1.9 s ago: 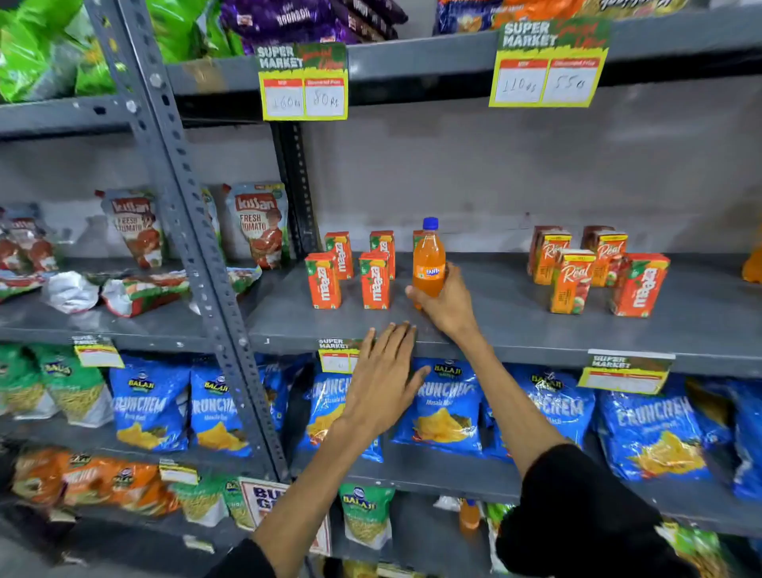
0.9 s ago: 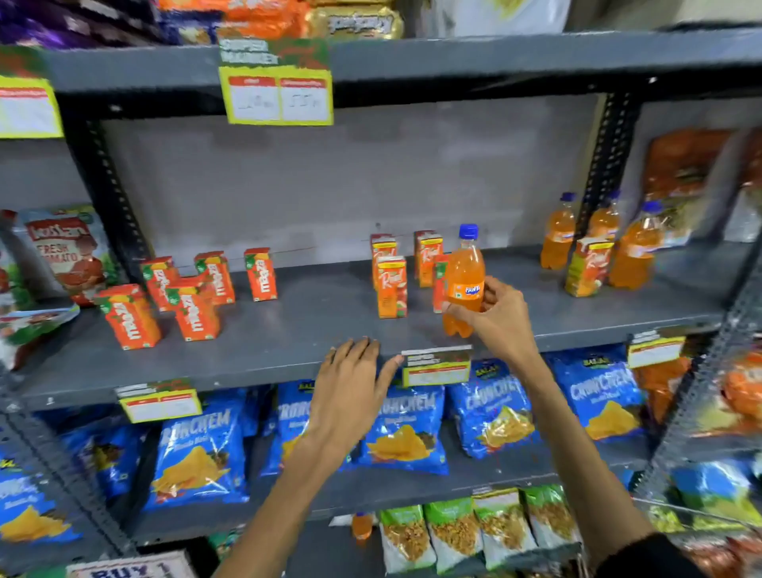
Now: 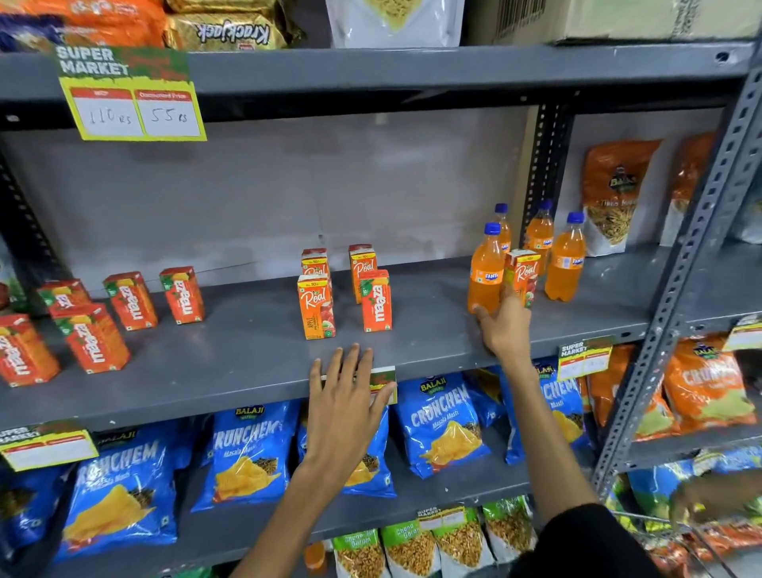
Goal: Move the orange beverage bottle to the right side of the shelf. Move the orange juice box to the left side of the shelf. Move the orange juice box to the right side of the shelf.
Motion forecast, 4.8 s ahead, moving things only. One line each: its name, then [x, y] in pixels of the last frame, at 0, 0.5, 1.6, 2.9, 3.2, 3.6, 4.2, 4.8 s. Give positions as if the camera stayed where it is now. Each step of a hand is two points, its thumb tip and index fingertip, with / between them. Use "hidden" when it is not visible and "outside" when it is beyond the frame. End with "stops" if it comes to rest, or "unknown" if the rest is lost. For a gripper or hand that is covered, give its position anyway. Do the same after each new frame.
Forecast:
orange Maaza juice box: [376, 300] [376, 300] [188, 334] [162, 328] stops
orange Real juice box: [522, 277] [522, 277] [522, 277] [522, 277] [522, 277] [522, 273] [515, 300] [380, 296]
left hand: [387, 383]/[361, 359] [365, 384]/[341, 361] [174, 425]/[157, 398] [276, 397]/[258, 373] [393, 382]/[369, 358] [422, 374]/[391, 352] [410, 376]/[380, 356] [378, 374]/[352, 354]
right hand: [475, 307]/[494, 287] [374, 321]/[404, 301] [147, 356]/[182, 346] [304, 335]/[324, 315] [477, 310]/[499, 291] [503, 294]/[537, 279] [487, 320]/[515, 310] [359, 317]/[391, 297]

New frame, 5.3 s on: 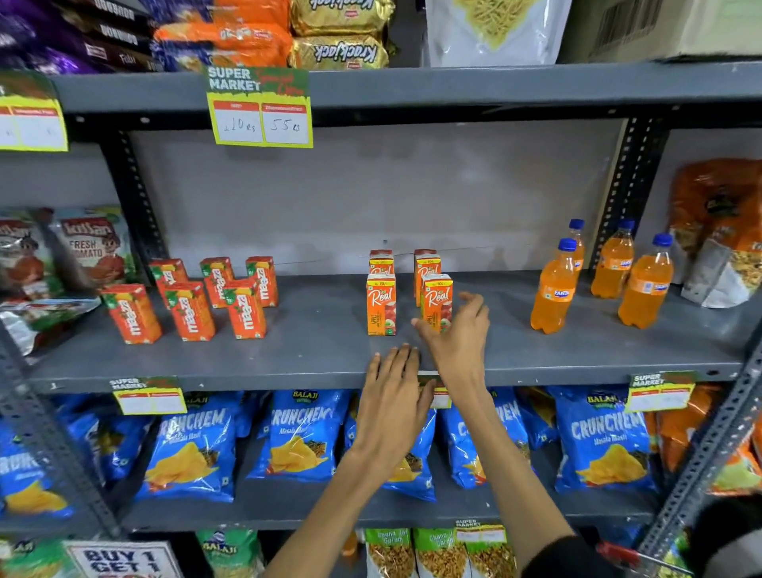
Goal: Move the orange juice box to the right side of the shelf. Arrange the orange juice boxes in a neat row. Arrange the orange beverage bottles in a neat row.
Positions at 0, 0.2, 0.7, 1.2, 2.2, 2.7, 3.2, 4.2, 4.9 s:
orange soda bottle with blue cap: [556, 288] [556, 288] [556, 288] [556, 288] [556, 288] [556, 288] [556, 288] [556, 287] [588, 282]
left hand: [431, 378]/[414, 354] [367, 384]/[373, 366] [195, 333]/[163, 308] [195, 330]/[178, 315] [237, 345]/[198, 311] [403, 328]/[370, 305] [395, 327]/[368, 314] [558, 325]/[524, 294] [601, 318]/[571, 295]
right hand: [415, 323]/[460, 300] [384, 322]/[410, 306] [224, 328]/[259, 310] [227, 332]/[264, 317] [288, 335]/[308, 327] [419, 330]/[463, 310] [414, 329]/[447, 314] [619, 310]/[676, 304] [628, 313]/[653, 297]

